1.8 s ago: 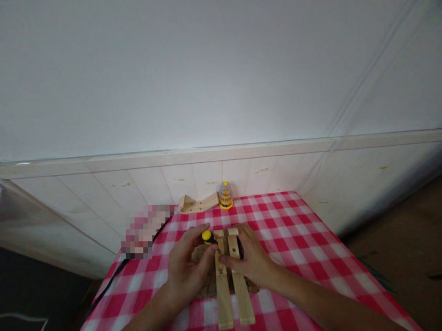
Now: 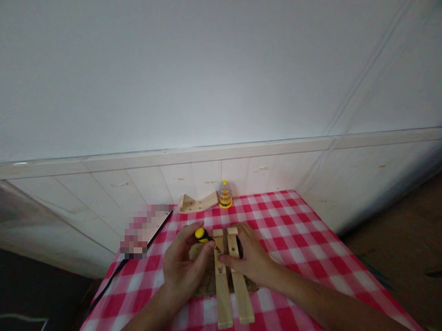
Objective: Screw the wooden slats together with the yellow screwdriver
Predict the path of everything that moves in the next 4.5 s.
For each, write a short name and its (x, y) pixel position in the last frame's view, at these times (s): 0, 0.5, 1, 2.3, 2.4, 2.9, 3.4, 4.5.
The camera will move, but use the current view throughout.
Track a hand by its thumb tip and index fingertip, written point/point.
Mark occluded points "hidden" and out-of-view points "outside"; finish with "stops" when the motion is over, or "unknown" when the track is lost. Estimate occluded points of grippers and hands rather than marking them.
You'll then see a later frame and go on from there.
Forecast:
yellow and black screwdriver: (204, 237) (210, 237) (211, 238) (211, 235) (211, 234) (210, 234) (208, 244) (212, 250)
left hand: (208, 239)/(202, 224) (211, 239)/(207, 224) (209, 241)/(206, 223) (212, 239)/(208, 224) (212, 240)/(209, 224) (208, 239)/(204, 221) (210, 249)/(204, 232) (213, 254)/(211, 237)

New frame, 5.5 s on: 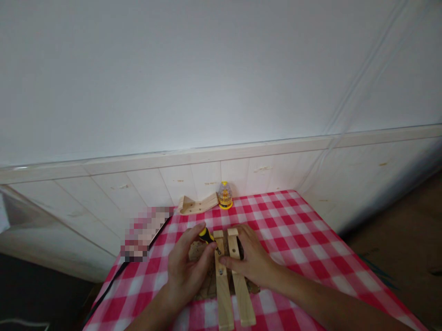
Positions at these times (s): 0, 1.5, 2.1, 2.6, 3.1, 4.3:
yellow and black screwdriver: (208, 238) (210, 227) (201, 252) (191, 271) (197, 280) (188, 274)
left hand: (209, 242)/(202, 227) (208, 238)/(206, 215) (202, 263)/(195, 235) (191, 282)/(178, 253) (195, 291)/(184, 264) (189, 282)/(174, 253)
right hand: (223, 258)/(224, 238) (217, 260)/(218, 244) (218, 279)/(223, 259) unknown

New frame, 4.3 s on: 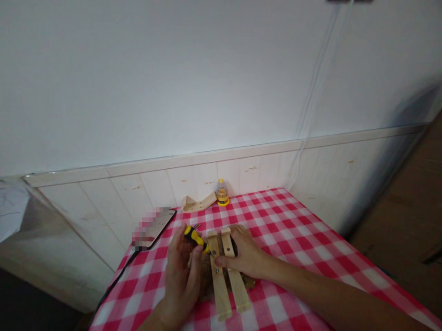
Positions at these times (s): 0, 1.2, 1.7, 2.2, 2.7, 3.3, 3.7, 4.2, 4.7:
yellow and black screwdriver: (196, 239) (205, 240) (206, 237) (210, 235) (206, 236) (196, 237) (203, 242) (204, 241) (207, 239)
left hand: (196, 245)/(185, 224) (204, 246)/(195, 225) (206, 246)/(199, 223) (209, 243)/(204, 223) (207, 242)/(207, 233) (201, 243)/(194, 229) (208, 244)/(209, 238) (207, 244)/(211, 242) (209, 243)/(211, 246)

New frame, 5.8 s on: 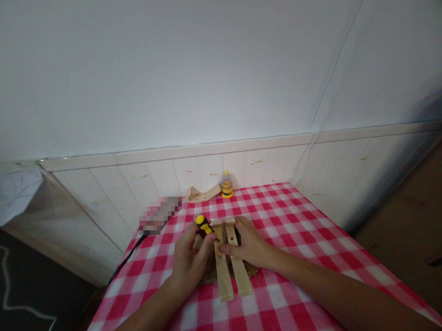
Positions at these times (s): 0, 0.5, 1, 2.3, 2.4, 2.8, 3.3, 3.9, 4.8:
left hand: (211, 232)/(210, 233) (215, 238)/(212, 241) (216, 238)/(215, 241) (211, 228)/(212, 225) (212, 229)/(213, 225) (212, 228)/(213, 229) (209, 230)/(212, 236) (213, 239)/(214, 233) (214, 236)/(209, 234)

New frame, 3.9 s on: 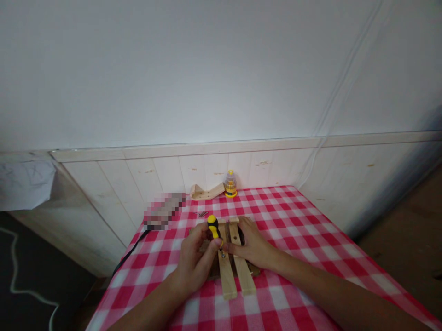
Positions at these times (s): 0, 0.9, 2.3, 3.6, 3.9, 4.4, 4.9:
left hand: (217, 237)/(218, 231) (218, 235)/(213, 232) (219, 236)/(223, 239) (216, 228)/(214, 225) (215, 230)/(209, 208) (215, 232)/(213, 212) (211, 235)/(203, 210)

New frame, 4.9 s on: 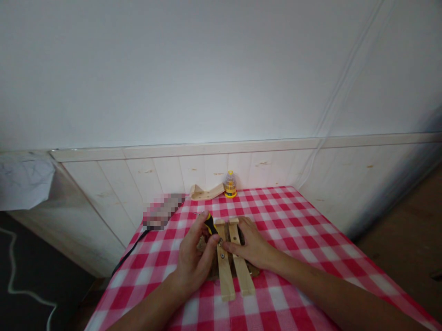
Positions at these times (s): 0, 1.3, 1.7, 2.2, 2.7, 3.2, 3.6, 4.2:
yellow and black screwdriver: (211, 226) (216, 229) (204, 218) (211, 222) (211, 223) (213, 222) (212, 221) (210, 230)
left hand: (211, 236)/(202, 210) (214, 238)/(208, 210) (209, 226)/(206, 215) (215, 228)/(212, 220) (216, 229)/(212, 222) (216, 229)/(215, 220) (216, 228)/(219, 223) (216, 237)/(213, 231)

